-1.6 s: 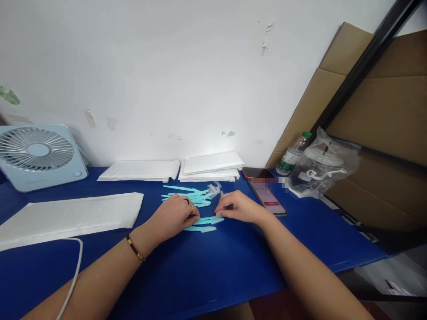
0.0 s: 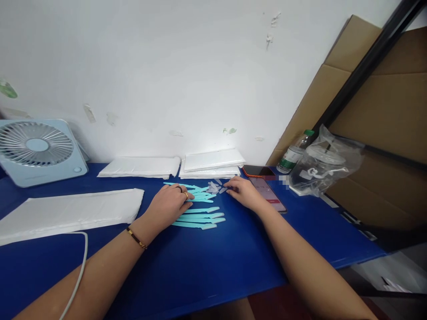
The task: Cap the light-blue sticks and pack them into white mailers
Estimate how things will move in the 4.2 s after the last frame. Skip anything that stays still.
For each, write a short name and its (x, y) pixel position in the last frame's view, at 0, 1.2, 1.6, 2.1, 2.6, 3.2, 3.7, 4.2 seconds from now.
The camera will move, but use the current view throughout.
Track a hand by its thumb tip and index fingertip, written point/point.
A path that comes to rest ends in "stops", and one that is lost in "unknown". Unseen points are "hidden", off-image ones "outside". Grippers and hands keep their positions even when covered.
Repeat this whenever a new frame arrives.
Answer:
light-blue stick: (197, 200) (198, 206) (197, 205) (200, 208) (198, 208) hidden hidden hidden
left hand: (192, 202)/(192, 200) (192, 206)/(188, 209) (190, 205)/(185, 209) (195, 208)/(191, 212) (190, 201)/(189, 202) (193, 204)/(192, 206) (184, 194)/(182, 197) (189, 192)/(184, 200)
right hand: (227, 191)/(222, 188) (220, 202)/(219, 199) (220, 206)/(220, 205) (217, 208)/(216, 208) (220, 198)/(219, 198) (216, 202)/(214, 202) (220, 194)/(219, 194) (221, 192)/(219, 190)

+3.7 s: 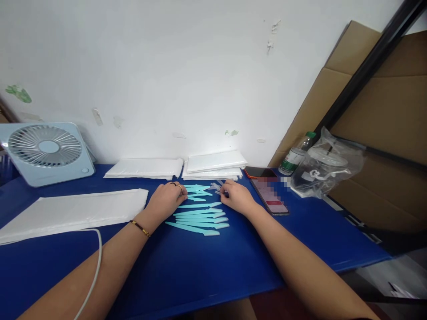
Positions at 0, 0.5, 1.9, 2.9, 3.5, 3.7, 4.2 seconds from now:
light-blue stick: hidden hidden hidden (200, 199) (195, 217) (195, 217) hidden
left hand: (187, 194)/(185, 198) (192, 192)/(187, 200) (186, 194)/(184, 198) (199, 203)/(195, 211) (189, 200)/(183, 201) (193, 205)/(189, 201) (190, 203)/(189, 207)
right hand: (223, 195)/(222, 195) (223, 192)/(221, 191) (231, 197)/(224, 194) (217, 195)/(216, 193) (225, 196)/(223, 197) stops

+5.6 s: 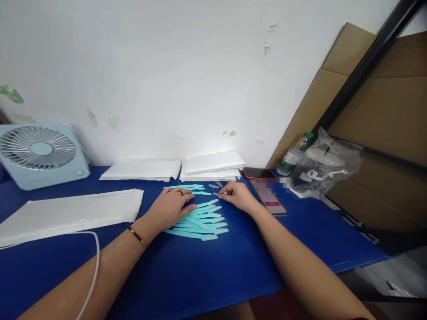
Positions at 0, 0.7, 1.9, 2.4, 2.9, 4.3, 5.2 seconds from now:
bunch of light-blue sticks: (199, 220) (199, 220) (199, 220) (199, 220) (199, 220) (204, 224) (208, 235)
left hand: (197, 206)/(197, 197) (202, 211)/(204, 198) (201, 214)/(199, 193) (197, 211)/(194, 192) (201, 216)/(197, 192) (197, 225)/(198, 218) (209, 212)/(207, 207)
right hand: (219, 197)/(218, 195) (217, 195)/(212, 193) (215, 199)/(206, 190) (223, 190)/(219, 189) (219, 190)/(216, 190) (215, 228)/(207, 215) (201, 207)/(201, 195)

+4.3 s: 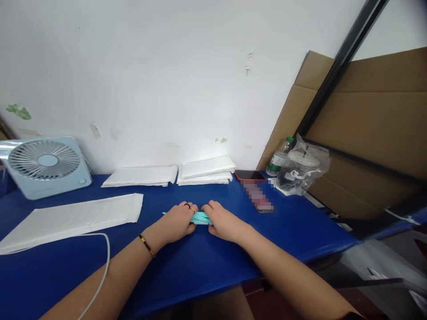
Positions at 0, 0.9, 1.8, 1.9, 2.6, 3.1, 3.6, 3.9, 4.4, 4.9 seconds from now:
white padded mailer: (78, 220) (78, 220) (78, 220) (78, 220) (69, 223) (150, 210) (158, 230) (164, 229) (159, 234) (167, 236)
bunch of light-blue sticks: (199, 218) (204, 211) (220, 254) (213, 267) (223, 218) (225, 217) (222, 217) (212, 218) (206, 220) (213, 228)
left hand: (195, 223)/(195, 217) (204, 211)/(203, 207) (206, 229)/(203, 234) (204, 233)/(204, 235) (102, 227)/(115, 204) (175, 219)/(176, 189) (180, 244)/(191, 208) (187, 233)/(197, 205) (194, 230)/(194, 220) (197, 254)/(201, 206)
right hand: (210, 225)/(203, 214) (197, 205)/(197, 195) (205, 264)/(206, 264) (199, 266)/(203, 268) (215, 231)/(223, 233) (222, 230)/(228, 231) (233, 219)/(231, 214) (222, 213)/(220, 212) (210, 228)/(197, 205) (216, 203)/(209, 197)

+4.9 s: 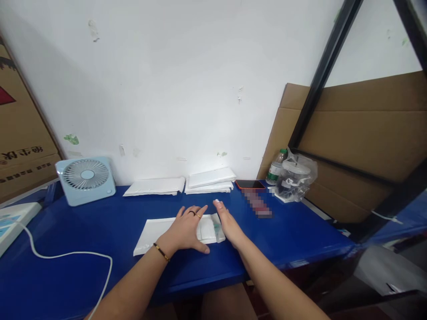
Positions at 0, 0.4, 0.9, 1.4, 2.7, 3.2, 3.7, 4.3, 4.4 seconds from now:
white padded mailer: (179, 234) (183, 231) (187, 231) (181, 248) (168, 179) (160, 181) stops
white padded mailer: (211, 177) (211, 177) (211, 177) (211, 177) (211, 177) (208, 177) (207, 171) (212, 199) (199, 205)
left hand: (204, 249)/(206, 209) (175, 249)/(164, 216) (175, 245)/(172, 215) (189, 299)/(187, 279) (153, 229)/(150, 215) (167, 229)/(163, 215) (196, 211)/(184, 184) (196, 219)/(199, 193) (184, 220)/(191, 198)
right hand: (218, 206)/(213, 202) (222, 226)/(214, 216) (230, 224)/(214, 212) (216, 271)/(212, 274) (191, 179)/(191, 183) (221, 164)/(227, 165) (222, 159)/(223, 160) (227, 190)/(233, 187) (227, 195)/(231, 191)

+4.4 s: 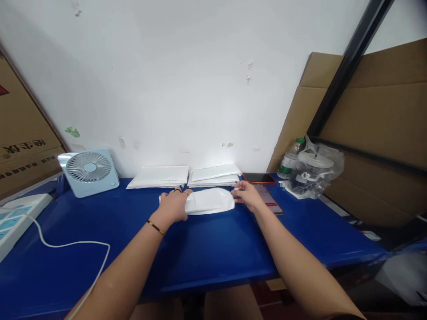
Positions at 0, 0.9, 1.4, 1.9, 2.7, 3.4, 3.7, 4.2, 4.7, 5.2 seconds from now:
white padded mailer: (200, 201) (175, 196) (134, 194) (126, 205) (113, 222) stops
pile of light-blue sticks: hidden (199, 207) (199, 207) (199, 207) (209, 210) (202, 216) stops
left hand: (184, 216)/(193, 193) (149, 203)/(171, 185) (110, 204)/(138, 178) unknown
right hand: (232, 190)/(237, 185) (234, 189)/(235, 188) (235, 188)/(233, 188) (228, 195)/(226, 193) (225, 214)/(221, 201) (210, 202)/(210, 202) (213, 194)/(215, 195) (210, 206)/(211, 204) (211, 197)/(213, 196) (217, 203)/(219, 200)

